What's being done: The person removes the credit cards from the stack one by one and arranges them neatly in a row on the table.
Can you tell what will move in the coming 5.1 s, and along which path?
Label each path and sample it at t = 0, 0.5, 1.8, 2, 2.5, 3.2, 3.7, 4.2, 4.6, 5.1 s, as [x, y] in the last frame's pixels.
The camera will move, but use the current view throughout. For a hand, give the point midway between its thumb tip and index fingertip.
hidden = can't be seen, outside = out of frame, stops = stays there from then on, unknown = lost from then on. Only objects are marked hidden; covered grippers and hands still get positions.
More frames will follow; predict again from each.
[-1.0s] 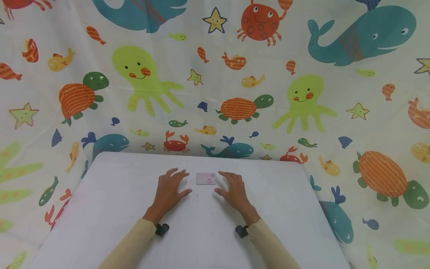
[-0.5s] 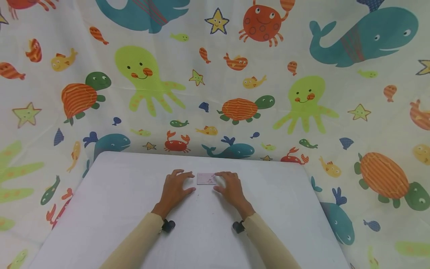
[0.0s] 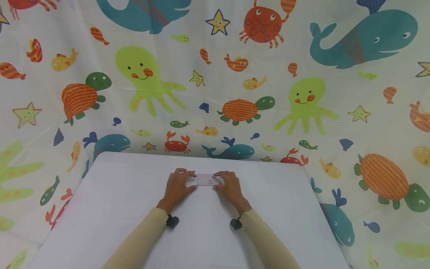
pale pink card: [206, 179] [206, 179] [207, 179] [207, 179] [205, 179] [200, 182] [195, 183] [189, 185] [185, 188] [176, 193]
left hand: [192, 181] [196, 180] [196, 179] [196, 178] [195, 179] [189, 183] [184, 184] [178, 186] [173, 189] [164, 194]
right hand: [210, 180] [209, 180] [209, 179] [208, 179] [207, 179] [203, 182] [198, 183] [192, 185] [187, 188] [179, 193]

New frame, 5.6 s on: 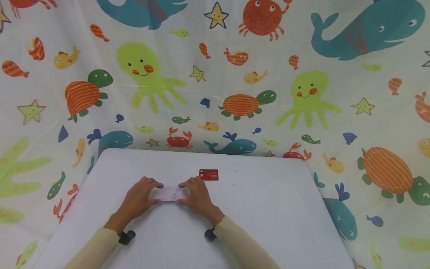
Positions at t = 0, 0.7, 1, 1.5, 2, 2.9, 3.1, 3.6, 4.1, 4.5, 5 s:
pale pink card: [171, 194] [162, 197] [157, 198] [152, 201] [152, 202] [152, 198] [153, 198] [148, 200] stops
left hand: [157, 195] [149, 198] [145, 199] [140, 202] [138, 203] [140, 200] [141, 200] [146, 195] [151, 192] [160, 188] [163, 189]
right hand: [173, 193] [164, 197] [161, 198] [155, 201] [153, 202] [154, 199] [155, 198] [159, 195] [168, 191] [176, 188] [179, 190]

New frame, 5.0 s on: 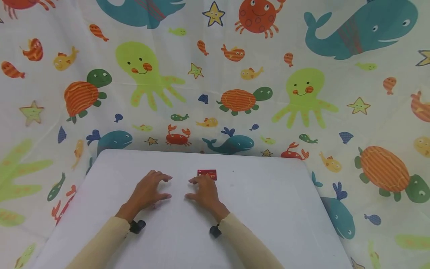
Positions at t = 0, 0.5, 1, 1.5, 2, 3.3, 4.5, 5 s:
left hand: [166, 188] [176, 184] [181, 182] [186, 179] [189, 176] [196, 173] [195, 171] [193, 169]
right hand: [182, 188] [191, 184] [199, 181] [205, 178] [209, 175] [209, 173] [208, 171] [207, 168]

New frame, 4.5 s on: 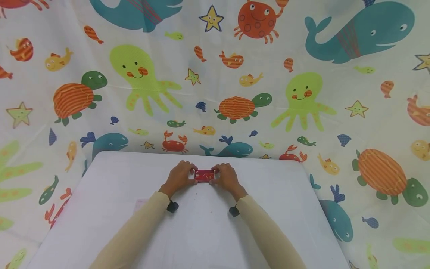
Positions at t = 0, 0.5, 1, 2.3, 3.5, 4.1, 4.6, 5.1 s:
red VIP card: [204, 176] [203, 174] [201, 173] [195, 176] [186, 188] [182, 196] [180, 201] [178, 203]
left hand: [193, 177] [191, 175] [189, 175] [182, 177] [173, 189] [169, 197] [167, 202] [165, 205]
right hand: [207, 176] [206, 173] [204, 173] [198, 175] [189, 188] [186, 196] [183, 201] [181, 204]

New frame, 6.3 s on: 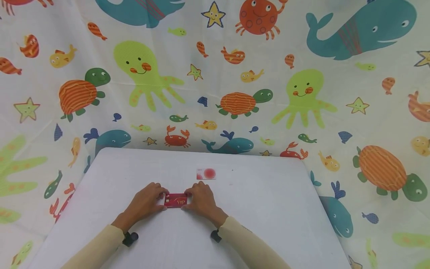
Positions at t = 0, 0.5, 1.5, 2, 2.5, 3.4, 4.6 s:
left hand: [163, 203] [163, 203] [169, 197] [174, 192] [179, 187] [186, 181] [194, 175]
right hand: [179, 202] [178, 201] [187, 194] [193, 189] [200, 185] [209, 178] [209, 174]

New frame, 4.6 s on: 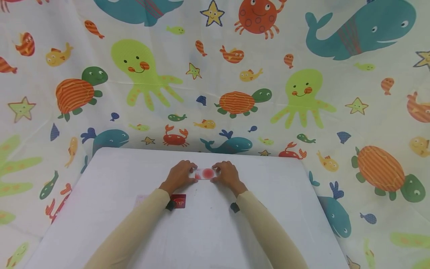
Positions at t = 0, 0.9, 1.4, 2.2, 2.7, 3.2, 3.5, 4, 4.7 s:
white card with red circle: [205, 174] [205, 174] [204, 173] [203, 176] [202, 179] [202, 184] [201, 186] [201, 188] [201, 194]
left hand: [193, 175] [193, 175] [193, 174] [192, 177] [190, 180] [189, 184] [189, 186] [188, 189] [189, 195]
right hand: [208, 174] [208, 174] [207, 173] [207, 175] [205, 180] [205, 183] [205, 185] [205, 189] [204, 195]

